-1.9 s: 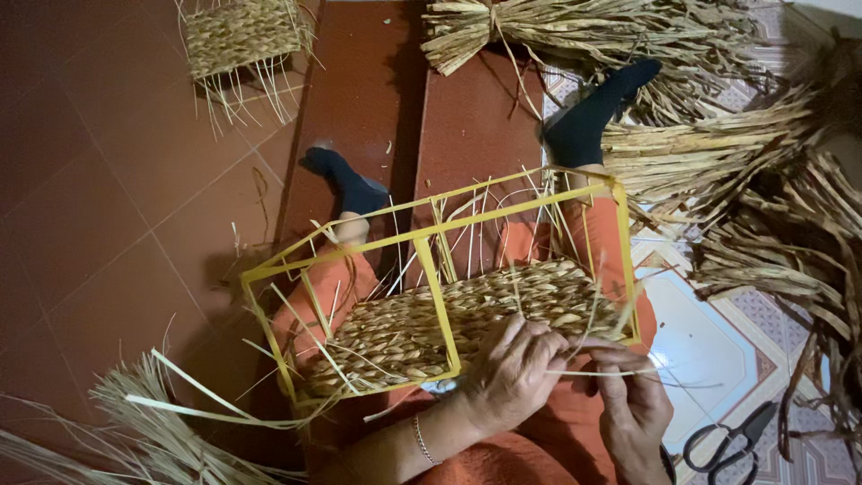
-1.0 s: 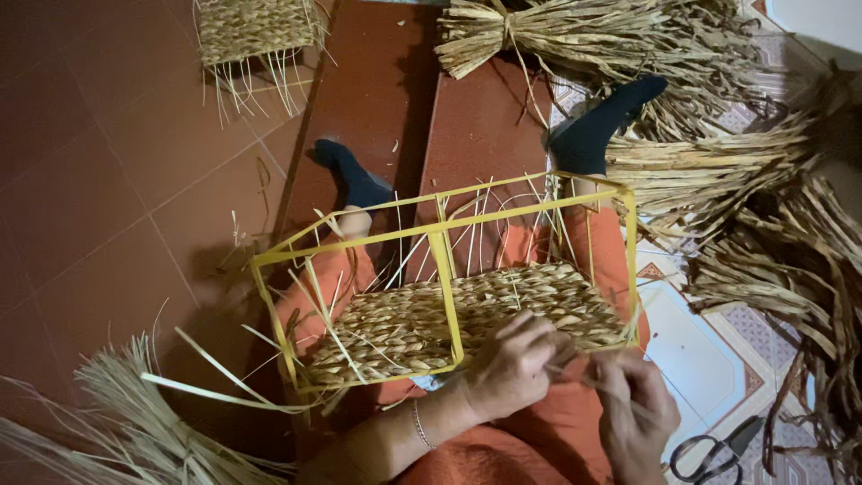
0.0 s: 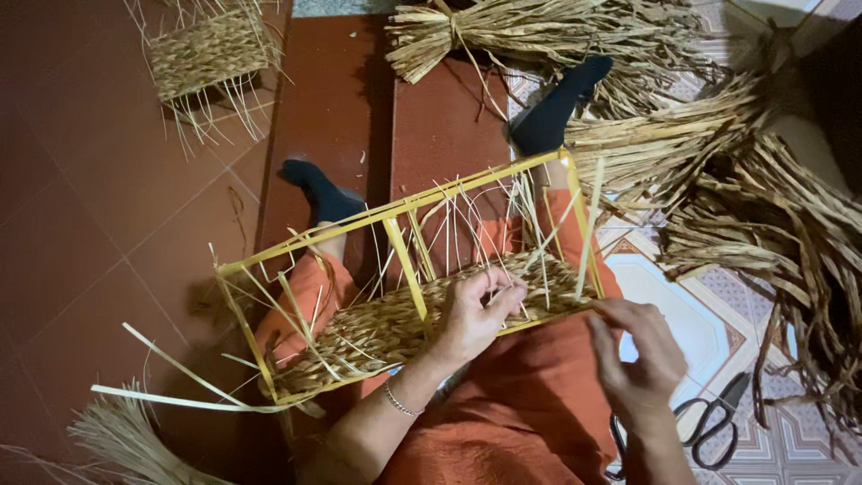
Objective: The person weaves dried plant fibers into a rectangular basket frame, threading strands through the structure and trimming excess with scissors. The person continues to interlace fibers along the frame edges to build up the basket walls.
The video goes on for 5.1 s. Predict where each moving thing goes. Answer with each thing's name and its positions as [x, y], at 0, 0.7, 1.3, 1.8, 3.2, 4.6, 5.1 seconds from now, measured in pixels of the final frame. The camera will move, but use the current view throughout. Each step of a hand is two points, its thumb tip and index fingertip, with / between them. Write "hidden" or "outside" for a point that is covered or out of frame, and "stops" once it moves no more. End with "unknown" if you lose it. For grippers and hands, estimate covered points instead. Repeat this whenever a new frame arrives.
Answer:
yellow basket frame with woven base: [420, 286] [436, 214] [433, 211] [442, 214] [462, 264] [437, 241] [446, 240]
left hand: [519, 290]/[517, 297] [465, 343]/[461, 320] [347, 379]/[357, 327] [422, 314]/[416, 299] [433, 378]/[430, 363] [384, 384]/[373, 370] [379, 360]/[364, 351]
right hand: [593, 315]/[602, 305] [557, 214]/[562, 209] [459, 280]/[457, 256] [460, 272]/[455, 271] [459, 375]/[458, 372] [464, 304]/[471, 282] [459, 351]/[454, 343]

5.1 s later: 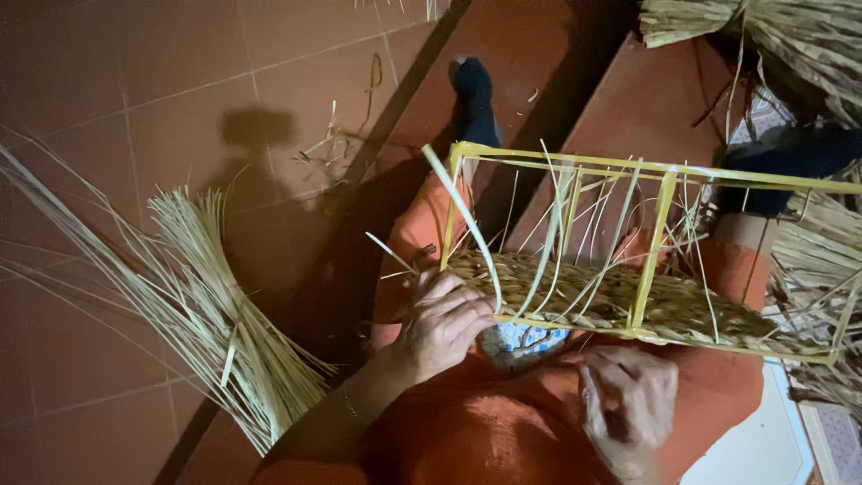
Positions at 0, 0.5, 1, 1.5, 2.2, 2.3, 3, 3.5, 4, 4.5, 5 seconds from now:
yellow basket frame with woven base: [646, 256] [646, 230] [655, 199] [656, 194] [661, 186] [665, 189] [670, 182] [651, 184] stops
dried brown fiber strand: hidden hidden hidden hidden [411, 256] [418, 257] [435, 242] [366, 231] [280, 222] [254, 213] [410, 286]
left hand: [500, 324]/[494, 309] [494, 286]/[489, 286] [503, 243]/[506, 206] [451, 261]/[445, 237] [476, 266]/[449, 240] [482, 256]/[454, 243] [454, 226]/[467, 224] [441, 239]/[447, 224] [350, 199]/[356, 186] [216, 187]/[186, 143] [423, 256]/[430, 242]
right hand: [584, 361]/[595, 357] [588, 315]/[609, 297] [619, 264]/[650, 239] [574, 316]/[582, 305] [511, 268]/[524, 268] [516, 281]/[526, 291] [550, 288]/[555, 288] [550, 279]/[558, 283] [495, 260]/[501, 242] [521, 282]/[524, 273] [494, 319]/[486, 292]

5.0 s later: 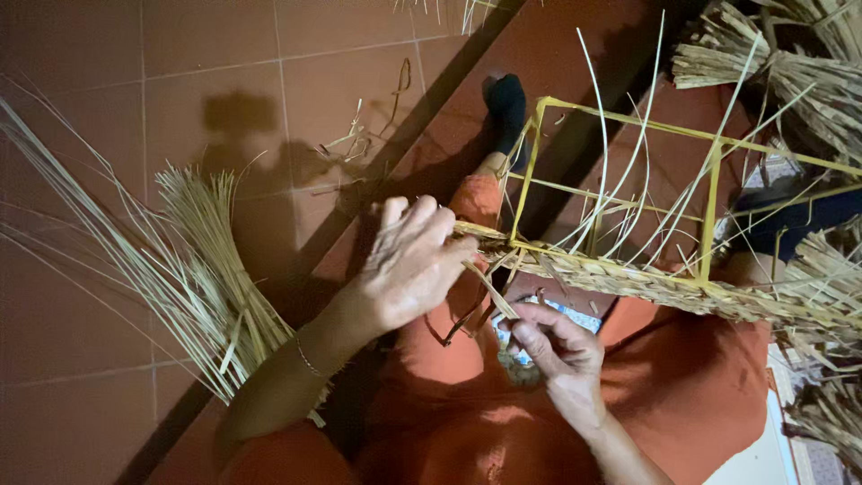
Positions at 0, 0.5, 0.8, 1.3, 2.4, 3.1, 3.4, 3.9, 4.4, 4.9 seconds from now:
dried brown fiber strand: [488, 286] [513, 243] [503, 236] [500, 249] [523, 265] [534, 311] [532, 315] [530, 272] [535, 308] [561, 318]
left hand: [466, 260]/[475, 247] [512, 239]/[510, 229] [515, 227]/[502, 223] [524, 232]/[513, 238] [518, 245]/[520, 246] [500, 200]/[499, 208] [516, 242]/[520, 218] [522, 277]/[497, 227] [509, 257]/[503, 236] [510, 257]/[508, 228]
right hand: [521, 328]/[515, 301] [520, 298]/[543, 265] [516, 286]/[529, 254] [515, 295]/[518, 256] [525, 273]/[546, 267] [557, 401]/[549, 378] [553, 395]/[555, 382] [529, 299]/[520, 307] [547, 359]/[550, 384] [598, 376]/[588, 396]

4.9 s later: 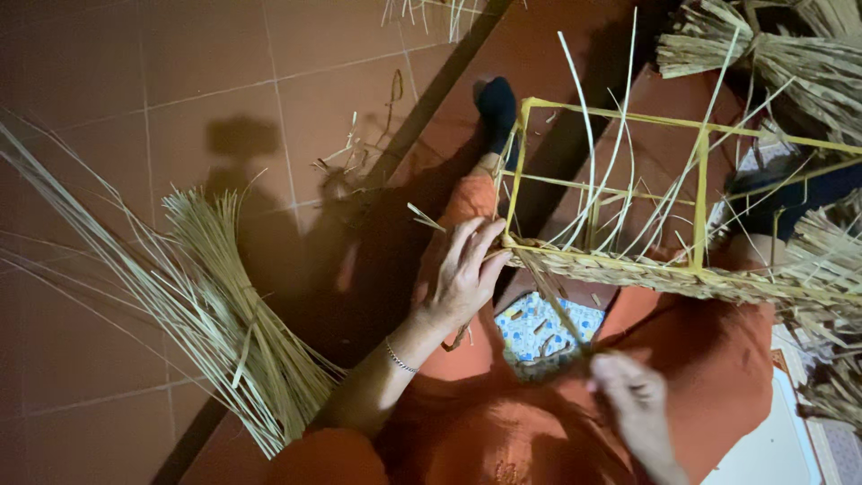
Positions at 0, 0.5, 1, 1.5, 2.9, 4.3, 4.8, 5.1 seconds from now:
dried brown fiber strand: [563, 313] [481, 327] [624, 315] [547, 342] [480, 265] [534, 276] [545, 294] [561, 310]
left hand: [506, 254]/[501, 226] [495, 260]/[505, 243] [508, 241]/[514, 230] [513, 276]/[526, 256] [523, 235]/[525, 217] [519, 247]/[533, 220] [518, 254]/[526, 239] [508, 250]/[521, 241]
right hand: [604, 367]/[594, 388] [466, 430]/[476, 416] [707, 370]/[692, 351] [594, 374]/[589, 400] [525, 283]/[526, 253] [532, 299]/[531, 291] [555, 323]/[557, 336] [593, 355]/[585, 349]

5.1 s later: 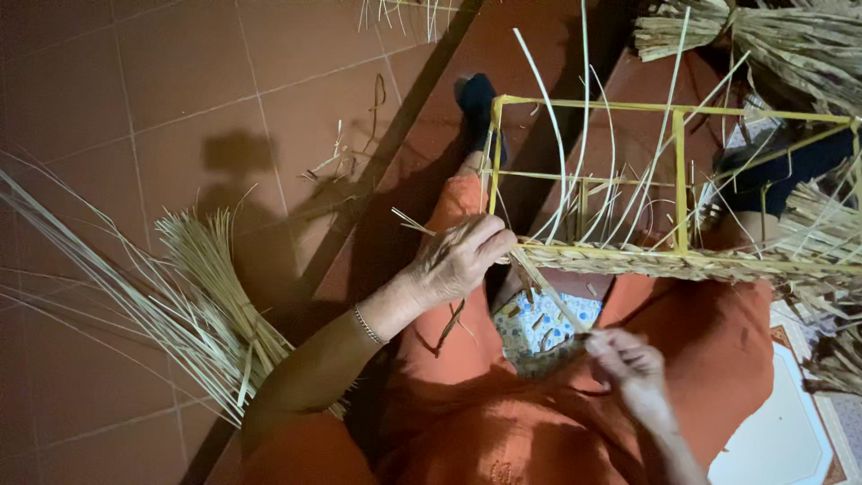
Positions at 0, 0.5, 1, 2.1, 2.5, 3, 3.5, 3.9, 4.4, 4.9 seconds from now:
dried brown fiber strand: [559, 303] [646, 313] [571, 345] [533, 282] [533, 272] [537, 276] [543, 272] [570, 295] [539, 272] [539, 274]
left hand: [498, 249]/[509, 239] [519, 241]/[519, 226] [510, 232]/[508, 226] [508, 232]/[513, 219] [517, 242]/[528, 227] [527, 245]/[540, 237] [518, 232]/[535, 233] [498, 264]/[537, 245] [527, 266]/[535, 247] [531, 246]/[520, 241]
right hand: [594, 346]/[585, 341] [741, 397]/[747, 358] [616, 368]/[607, 359] [532, 287]/[539, 251] [537, 293]/[542, 254] [539, 266]/[549, 256] [564, 322]/[574, 319] [611, 322]/[628, 324] [545, 278]/[549, 282] [559, 272]/[575, 285]

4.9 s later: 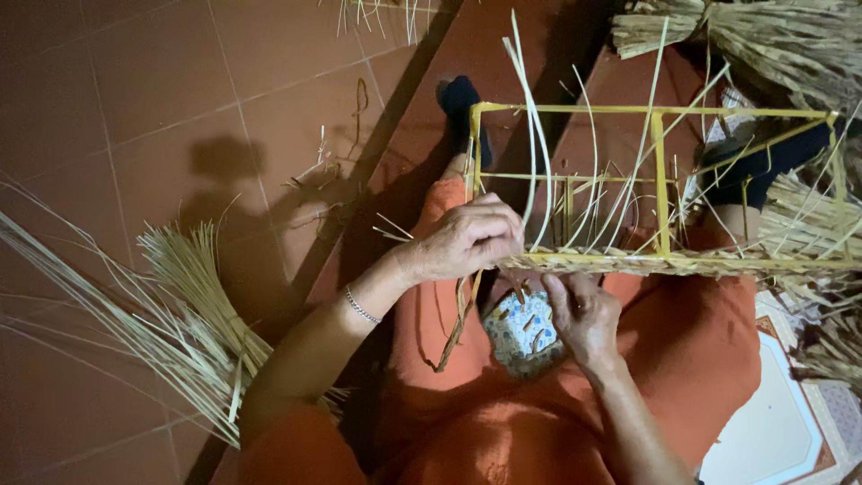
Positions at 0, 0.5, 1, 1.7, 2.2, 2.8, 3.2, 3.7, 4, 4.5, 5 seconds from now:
dried brown fiber strand: [528, 276] [533, 276] [581, 338] [535, 289] [515, 277] [527, 281] [517, 284] [528, 274] [531, 291] [525, 271] [534, 278]
left hand: [517, 250]/[506, 246] [518, 233]/[509, 243] [508, 217]/[520, 225] [520, 235]/[531, 231] [509, 232]/[515, 221] [513, 243]/[516, 236] [503, 238]/[525, 239] [508, 239]/[522, 237] [498, 259]/[530, 236] [512, 254]/[520, 224] [511, 262]/[512, 251]
right hand: [548, 274]/[564, 286] [551, 297]/[558, 307] [601, 400]/[596, 364] [577, 283]/[578, 314] [524, 295]/[531, 259] [529, 291]/[529, 255] [525, 270]/[530, 260] [548, 306]/[558, 306] [556, 348]/[554, 323] [519, 284]/[520, 286] [547, 299]/[551, 301]

